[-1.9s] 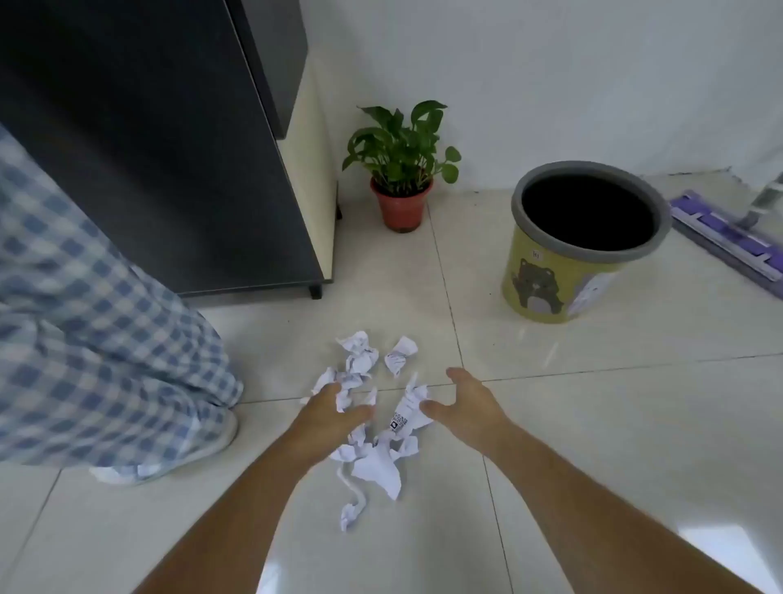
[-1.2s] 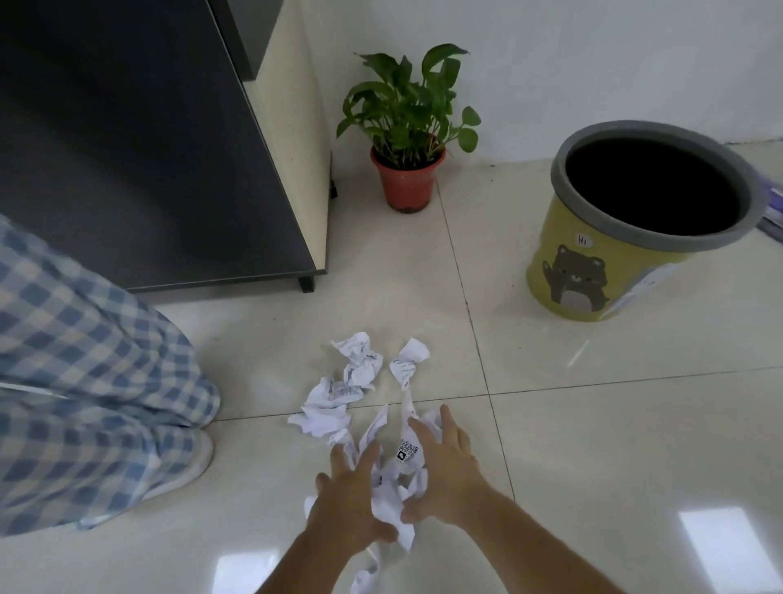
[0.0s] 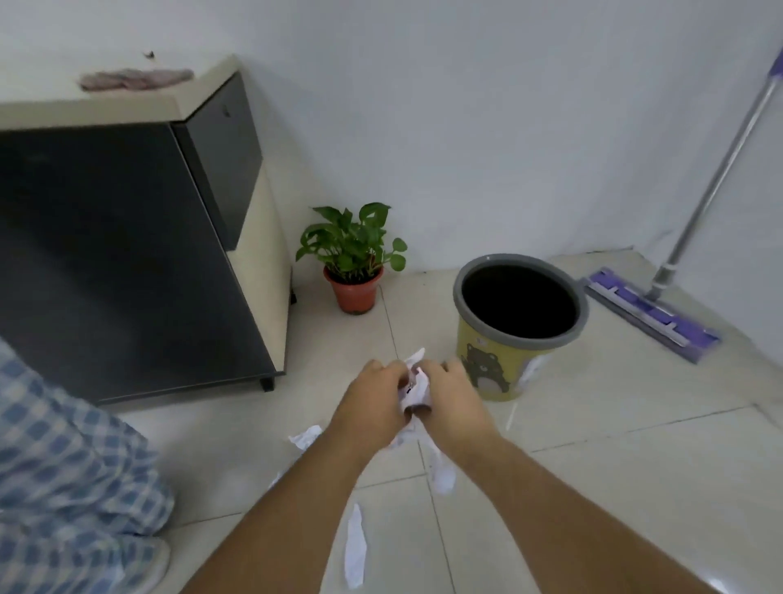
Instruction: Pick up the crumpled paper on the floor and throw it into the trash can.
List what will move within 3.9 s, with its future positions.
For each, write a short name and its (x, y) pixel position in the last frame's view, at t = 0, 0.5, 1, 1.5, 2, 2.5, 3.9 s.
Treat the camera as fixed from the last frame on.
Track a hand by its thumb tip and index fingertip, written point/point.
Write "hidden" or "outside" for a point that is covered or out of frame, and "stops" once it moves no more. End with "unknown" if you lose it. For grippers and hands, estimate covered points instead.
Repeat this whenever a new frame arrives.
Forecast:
bunch of torn white paper with printed label: (416, 389) (533, 257) (530, 315) (517, 331) stops
large clump of crumpled white paper: (306, 437) (306, 437) (306, 437) (306, 437) (306, 437) (310, 462) (516, 232)
left hand: (410, 403)/(412, 386) (530, 268)/(524, 249) (534, 305)/(525, 259) (384, 377)/(359, 340) (307, 495)/(289, 459) (315, 523)/(308, 482) (505, 259)/(511, 251)
right hand: (421, 399)/(412, 374) (553, 267)/(540, 243) (545, 299)/(570, 255) (431, 341)/(447, 315) (349, 463)/(363, 429) (307, 477)/(309, 439) (524, 245)/(537, 229)

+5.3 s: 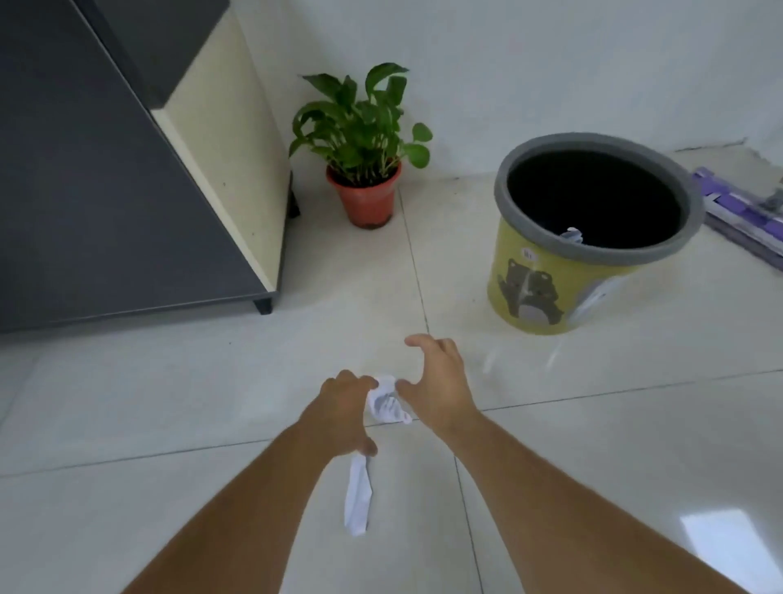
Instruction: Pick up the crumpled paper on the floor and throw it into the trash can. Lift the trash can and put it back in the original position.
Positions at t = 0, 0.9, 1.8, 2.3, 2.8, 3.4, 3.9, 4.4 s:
yellow trash can with gray rim: (585, 233) (585, 233) (585, 233) (585, 233) (585, 233) (585, 232) (598, 185) hidden
small crumpled white paper: (389, 402) (416, 391) outside (675, 119) hidden hidden hidden hidden
white paper strip: (357, 495) (357, 430) (677, 62) (637, 148) hidden hidden hidden hidden
left hand: (379, 453)/(375, 383) (355, 440)/(357, 420) (699, 30)/outside (620, 146)/(604, 106) (543, 197)/(514, 175) (557, 218)/(527, 201) (555, 181)/(535, 154) unknown
right hand: (402, 383)/(406, 340) (425, 405)/(406, 396) (717, 29)/outside (651, 150)/(666, 141) (668, 188)/(691, 174) (665, 234)/(679, 230) (697, 185)/(708, 167) unknown

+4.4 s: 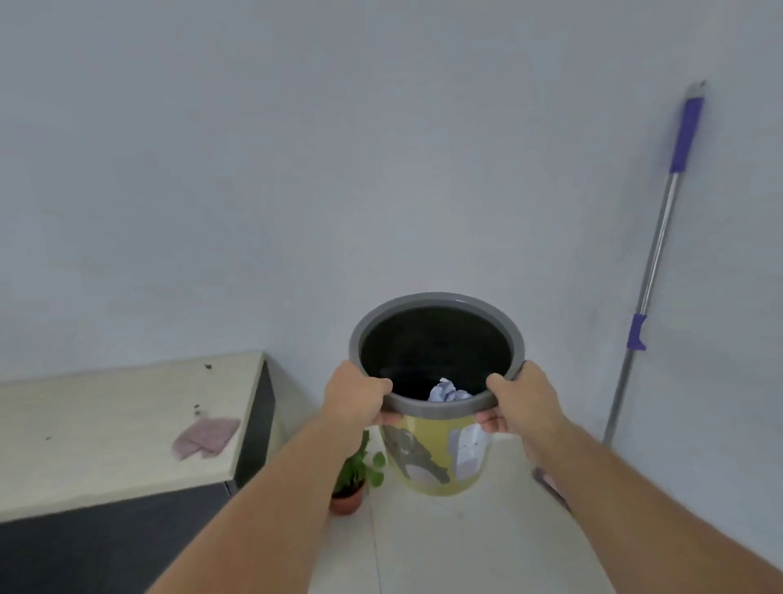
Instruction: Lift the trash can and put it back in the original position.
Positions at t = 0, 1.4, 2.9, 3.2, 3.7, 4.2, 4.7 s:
yellow trash can with gray rim: (436, 394) outside (384, 10) (435, 54) (515, 59) (573, 78) (559, 97)
left hand: (390, 384)/(379, 373) outside outside outside (461, 6)/(452, 18) (524, 38)/(512, 47) (514, 69)/(505, 72)
right hand: (492, 383)/(498, 374) outside outside outside (602, 3)/(607, 16) (648, 34)/(656, 42) (628, 63)/(638, 69)

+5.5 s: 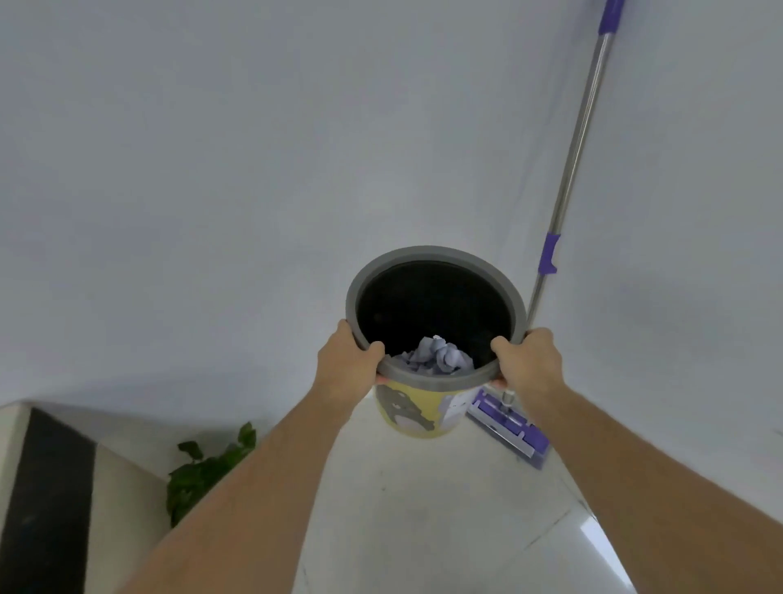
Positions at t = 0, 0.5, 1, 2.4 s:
yellow trash can with gray rim: (433, 343) (427, 452) (421, 477) (419, 478)
left hand: (380, 346)/(368, 331) (394, 461)/(387, 446) (390, 487)/(385, 473) (389, 491)/(378, 478)
right hand: (497, 344)/(511, 340) (470, 466)/(479, 460) (460, 490)/(466, 485) (449, 493)/(464, 479)

